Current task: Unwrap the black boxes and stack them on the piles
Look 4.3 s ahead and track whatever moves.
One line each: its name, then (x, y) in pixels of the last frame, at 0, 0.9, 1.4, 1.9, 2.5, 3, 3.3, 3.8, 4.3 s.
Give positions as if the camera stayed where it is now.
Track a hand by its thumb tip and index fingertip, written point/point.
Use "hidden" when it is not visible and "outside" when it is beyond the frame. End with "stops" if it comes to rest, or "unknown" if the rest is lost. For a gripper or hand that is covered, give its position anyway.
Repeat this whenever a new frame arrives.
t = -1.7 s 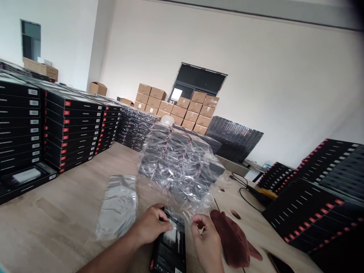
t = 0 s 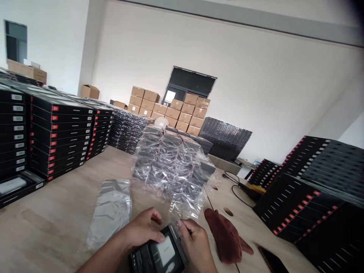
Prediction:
black charger box: (159, 254) (158, 246) (163, 229) (158, 234) (158, 238) (156, 249) (157, 255) (156, 250) (158, 243)
clear plastic bag: (185, 209) (180, 211) (185, 202) (175, 199) (176, 203) (179, 206) (179, 210) (178, 211) (178, 205)
left hand: (162, 240)/(162, 221) (158, 223)/(164, 213) (156, 213)/(160, 203) (155, 212)/(159, 203) (156, 215)/(164, 209) (158, 224)/(165, 216) (158, 233)/(166, 223) (159, 229)/(166, 222) (158, 218)/(163, 207)
right hand: (178, 220)/(177, 231) (185, 223)/(185, 233) unknown

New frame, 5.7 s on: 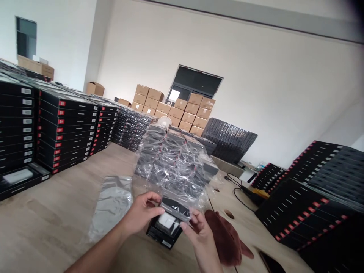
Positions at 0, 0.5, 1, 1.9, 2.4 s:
black charger box: (168, 224) (169, 224) (169, 223) (175, 204) (221, 185)
clear plastic bag: (176, 203) (175, 205) (169, 221) (172, 216) (218, 199)
left hand: (163, 210)/(162, 202) (162, 217)/(163, 207) (152, 238)/(156, 225) (171, 231)/(172, 206) (171, 238)/(168, 199)
right hand: (182, 222)/(184, 211) (180, 226)/(178, 215) (179, 227)/(178, 211) (182, 216)/(176, 213) (229, 206)/(219, 208)

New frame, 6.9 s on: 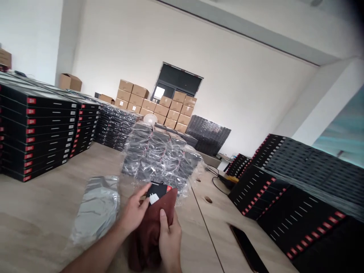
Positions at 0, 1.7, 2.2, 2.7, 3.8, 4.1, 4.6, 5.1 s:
black charger box: (155, 206) (158, 223) (160, 228) (162, 232) (153, 235) stops
clear plastic bag: hidden (98, 205) (98, 207) (209, 205) (170, 206) (166, 202) (166, 201) (167, 205)
left hand: (152, 196)/(150, 183) (156, 208)/(158, 201) unknown

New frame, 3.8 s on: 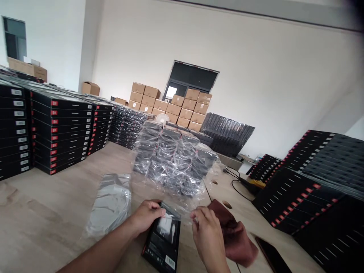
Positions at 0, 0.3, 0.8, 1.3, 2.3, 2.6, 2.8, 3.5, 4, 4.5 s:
black charger box: (163, 238) (163, 237) (162, 237) (164, 238) (165, 237) (163, 239) (161, 251) (162, 242) (159, 239) (158, 233)
clear plastic bag: (181, 209) (176, 204) (177, 204) (178, 207) (192, 213) (193, 202) (178, 206) (182, 201) (181, 202) (177, 196)
left hand: (167, 211)/(163, 217) (166, 211)/(161, 216) (167, 212)/(165, 214) (165, 216)/(167, 215) (167, 216)/(171, 213) (161, 221)/(165, 207) (160, 236)/(167, 221) (163, 224)/(172, 206) (159, 216)/(165, 206) (159, 209)/(162, 198)
right hand: (197, 222)/(192, 219) (176, 220)/(175, 218) (174, 216)/(176, 222) (183, 212)/(184, 216) (215, 216)/(215, 213) (206, 216)/(205, 215) (186, 215)/(185, 218) (187, 218)/(178, 215) (187, 216)/(188, 224) (183, 217)/(182, 221)

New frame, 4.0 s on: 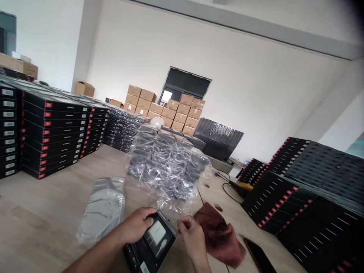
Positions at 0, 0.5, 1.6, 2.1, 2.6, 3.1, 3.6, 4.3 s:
black charger box: (151, 243) (150, 236) (159, 227) (163, 226) (164, 227) (166, 226) (184, 218) (172, 218)
clear plastic bag: (173, 205) (170, 199) (174, 192) (171, 203) (171, 208) (166, 223) (179, 227) (166, 230)
left hand: (152, 219)/(158, 210) (152, 212)/(155, 202) (156, 206)/(158, 194) (150, 227)/(152, 217) (153, 230)/(154, 221) unknown
right hand: (179, 219)/(180, 226) (176, 220)/(175, 224) (180, 211)/(180, 218) (171, 239)/(169, 227) (167, 241)/(164, 219) (174, 227)/(172, 216) (196, 212)/(192, 208) (184, 213)/(179, 212)

